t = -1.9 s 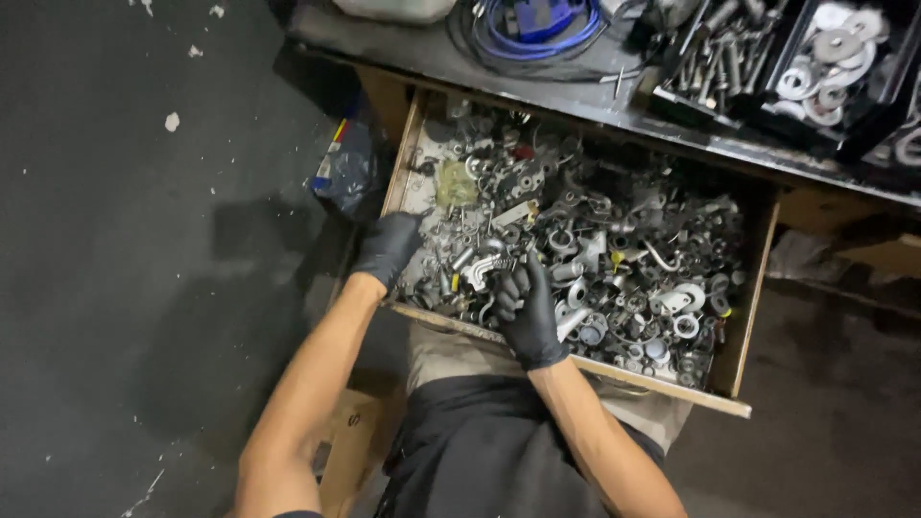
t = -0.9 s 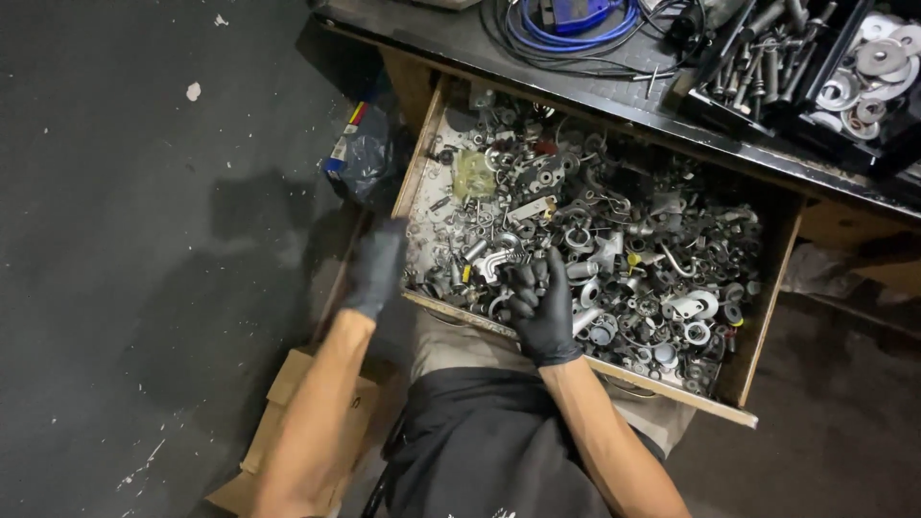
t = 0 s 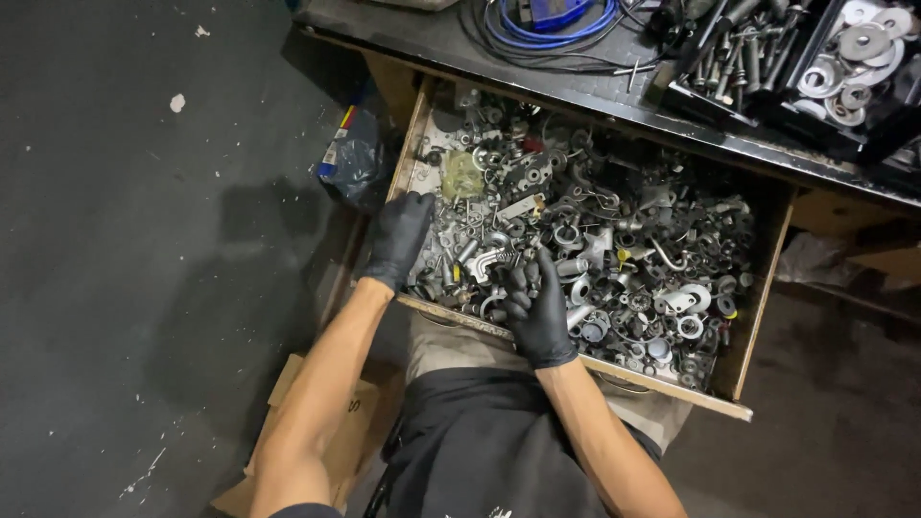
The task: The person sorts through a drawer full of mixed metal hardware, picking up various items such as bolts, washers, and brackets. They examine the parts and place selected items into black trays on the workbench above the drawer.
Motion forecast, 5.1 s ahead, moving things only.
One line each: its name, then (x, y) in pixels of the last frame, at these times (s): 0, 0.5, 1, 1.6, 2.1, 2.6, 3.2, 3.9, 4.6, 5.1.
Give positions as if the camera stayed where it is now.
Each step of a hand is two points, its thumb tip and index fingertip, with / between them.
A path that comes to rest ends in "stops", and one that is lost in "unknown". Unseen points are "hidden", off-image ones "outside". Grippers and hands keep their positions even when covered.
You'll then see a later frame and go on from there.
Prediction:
handful of small metal nuts: (525, 275) (525, 272) (520, 277) (505, 282) (495, 279) (509, 280) (539, 271) outside outside hidden
left hand: (430, 204)/(428, 206) (450, 286)/(445, 247) (455, 253)/(458, 235) (454, 248)/(447, 241) (486, 239)/(488, 230) (475, 244)/(474, 236) (544, 278)/(554, 239) (689, 302)/(689, 281) (644, 285)/(644, 271) (617, 283)/(617, 273)
right hand: (541, 248)/(535, 279) (541, 249)/(533, 279) (535, 252)/(528, 282) (525, 254)/(501, 267) (510, 248)/(492, 264) (525, 254)/(501, 264) (573, 243)/(546, 255) outside outside outside

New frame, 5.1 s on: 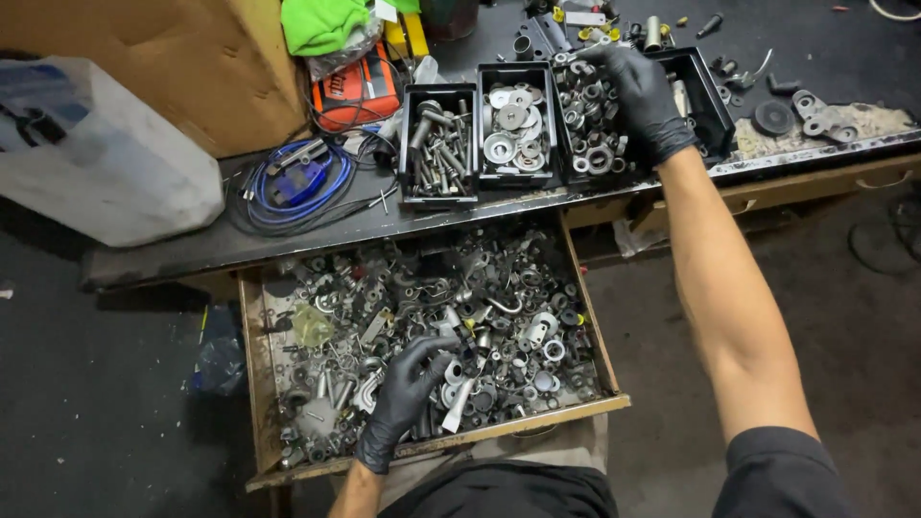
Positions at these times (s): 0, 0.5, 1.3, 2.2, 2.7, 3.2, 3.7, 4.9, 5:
thick silver bolt: hidden hidden hidden (237, 412) (290, 389) (415, 235) (443, 135) stops
short metal sleeve: hidden hidden hidden hidden hidden (500, 317) (497, 305) (533, 280) (537, 280)
left hand: (448, 358)/(454, 345) (309, 400)/(314, 383) (319, 384)/(314, 385) (296, 389)/(286, 377) (359, 365)/(345, 323) (442, 241)/(429, 181) (440, 164)/(424, 113) (523, 270)/(531, 249) (539, 298)/(553, 262)
right hand: (611, 52)/(586, 55) (628, 111)/(599, 123) (359, 387)/(357, 380) (336, 387)/(340, 385) (345, 399)/(344, 385) (496, 323)/(498, 301) (498, 306)/(492, 282) (547, 282)/(526, 270) (555, 272)/(529, 260)

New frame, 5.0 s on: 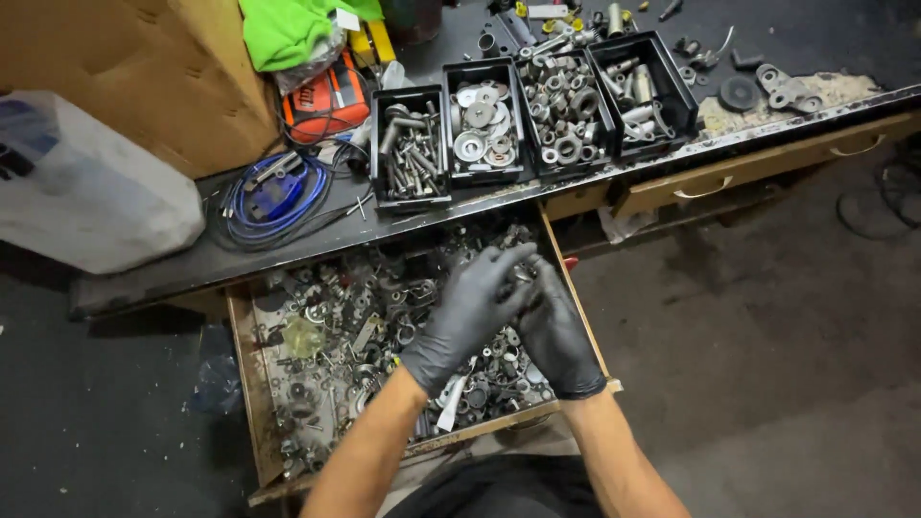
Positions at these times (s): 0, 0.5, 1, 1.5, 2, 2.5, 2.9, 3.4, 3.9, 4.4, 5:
short metal sleeve: (524, 272) (679, 88) hidden hidden hidden hidden hidden hidden hidden hidden hidden
curved ribbed silver bracket: hidden hidden hidden hidden hidden (355, 394) (330, 348) hidden hidden hidden hidden
left hand: (527, 290)/(537, 253) (516, 329)/(513, 275) (307, 385)/(308, 360) (286, 428)/(288, 408) (232, 445)/(242, 426) (329, 433)/(328, 436) (318, 402)/(310, 396) (407, 423)/(410, 386) (415, 406)/(415, 387) (445, 391)/(442, 385) (400, 377)/(401, 363)
right hand: (541, 263)/(515, 253) (654, 89)/(681, 63) (565, 197)/(569, 179) (335, 375)/(324, 377) (316, 413)/(316, 418) (385, 422)/(380, 414) (359, 403)/(354, 388) (357, 335)/(337, 322) (456, 400)/(443, 382) (455, 365)/(456, 358) (448, 358)/(428, 366)

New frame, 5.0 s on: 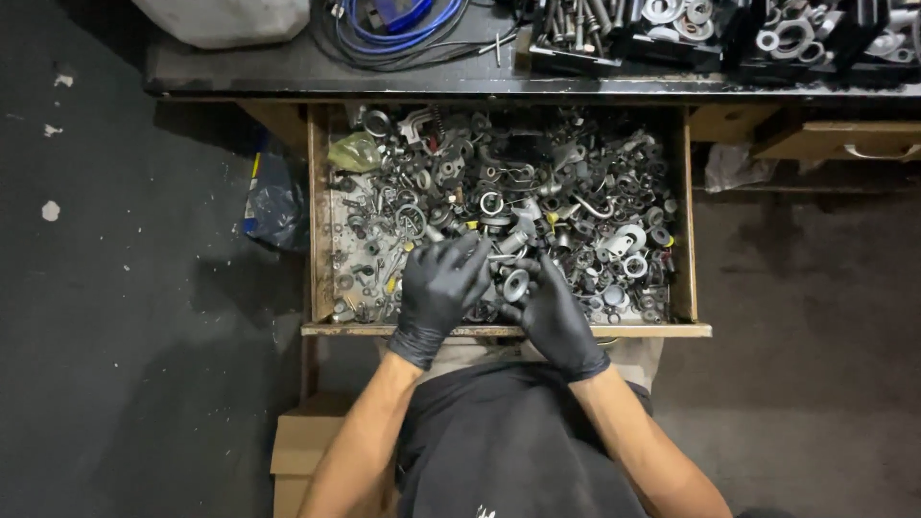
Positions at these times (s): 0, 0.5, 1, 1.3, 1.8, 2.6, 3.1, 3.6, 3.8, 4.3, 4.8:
wide silver cylindrical spacer: (512, 243) (512, 243) (512, 243) (507, 244) (529, 236) (478, 224) (519, 210) hidden hidden hidden (508, 203)
slim metal tube spacer: hidden hidden hidden hidden hidden hidden (587, 257) (633, 247) (637, 251) (640, 257) (647, 259)
left hand: (482, 263)/(488, 249) (512, 325)/(511, 283) (443, 252)/(439, 233) (433, 240)/(423, 233) (511, 239)/(513, 223) (497, 222)/(491, 203) (540, 220)/(534, 211) (516, 216)/(525, 215) (519, 215)/(527, 215) (492, 227)/(509, 214) (524, 226)/(524, 202)
right hand: (541, 258)/(514, 261) (595, 242)/(586, 269) (552, 259)/(557, 262) (514, 260)/(511, 234) (532, 246)/(532, 240) (533, 295)/(524, 270) (577, 267)/(582, 263) (626, 262)/(621, 262) (627, 267)/(621, 264) (634, 272)/(625, 270) (643, 273)/(630, 270)

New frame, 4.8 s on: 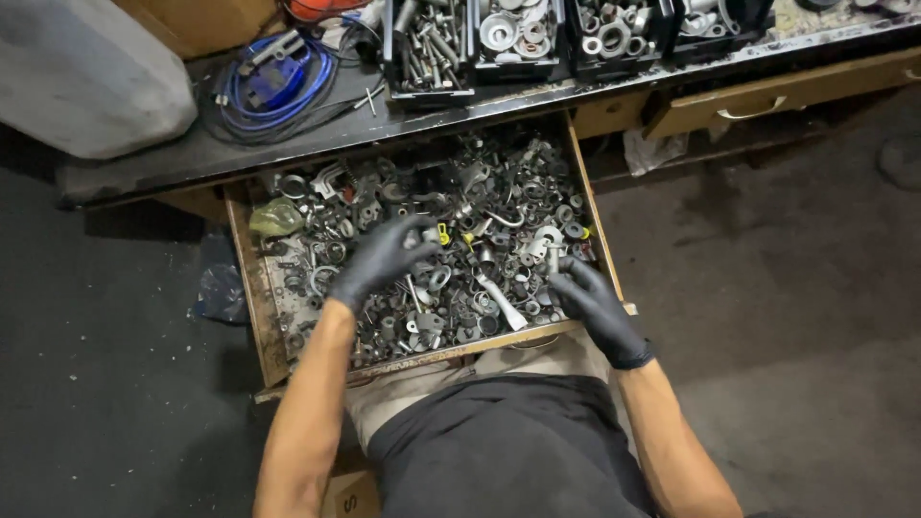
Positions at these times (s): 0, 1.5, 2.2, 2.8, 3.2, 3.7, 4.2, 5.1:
large round silver washer: hidden hidden (586, 251) (525, 145) (506, 33) stops
slim metal tube spacer: (553, 260) outside hidden hidden hidden hidden hidden hidden
left hand: (443, 254)/(442, 231) outside (554, 256)/(547, 225) (493, 197)/(468, 149) (463, 250)/(465, 223) (534, 263)/(536, 243) (553, 321)/(547, 307) (437, 252)/(440, 214)
right hand: (550, 274)/(542, 274) outside (636, 208)/(585, 201) (515, 143)/(509, 119) (543, 33)/outside (552, 248)/(556, 234) (557, 247)/(566, 234) (571, 286)/(574, 280)

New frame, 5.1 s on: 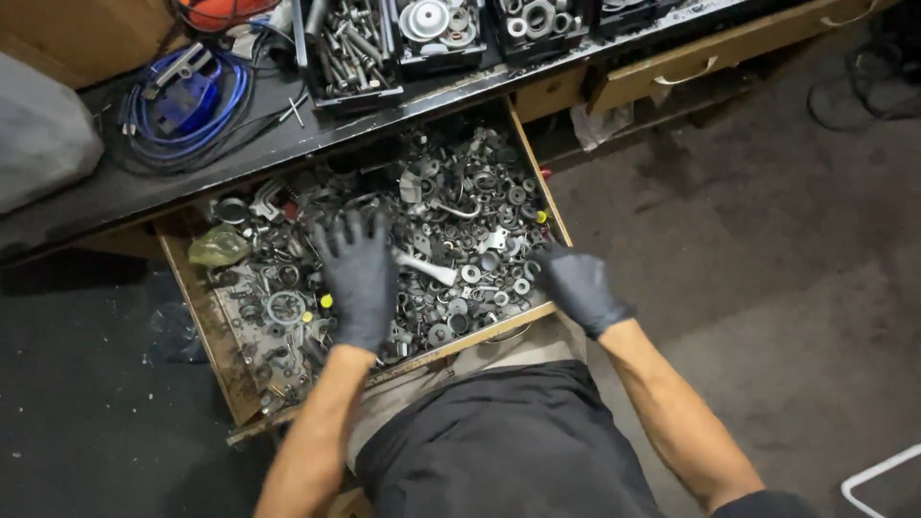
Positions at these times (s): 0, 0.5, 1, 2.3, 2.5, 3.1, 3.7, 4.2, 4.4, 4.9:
small dark bolt with fitting: hidden hidden (528, 265) (541, 231) (518, 241) (535, 223) (505, 276) (489, 277) (467, 279) (407, 242)
left hand: (392, 257)/(388, 217) (520, 292)/(520, 276) (533, 279)/(531, 248) (457, 275)/(461, 279) (462, 280)/(471, 280) (501, 275)/(497, 266) (507, 289)/(505, 267) (477, 277)/(491, 271) (457, 276)/(459, 269) (412, 250)/(404, 231)
right hand: (533, 272)/(535, 265) (538, 253)/(535, 238) (533, 262)/(520, 253) (543, 239)/(534, 234) (527, 240)/(519, 238) (542, 208)/(530, 212) (509, 269)/(503, 251) (497, 274)/(491, 266) (484, 275)/(479, 268) (415, 236)/(410, 226)

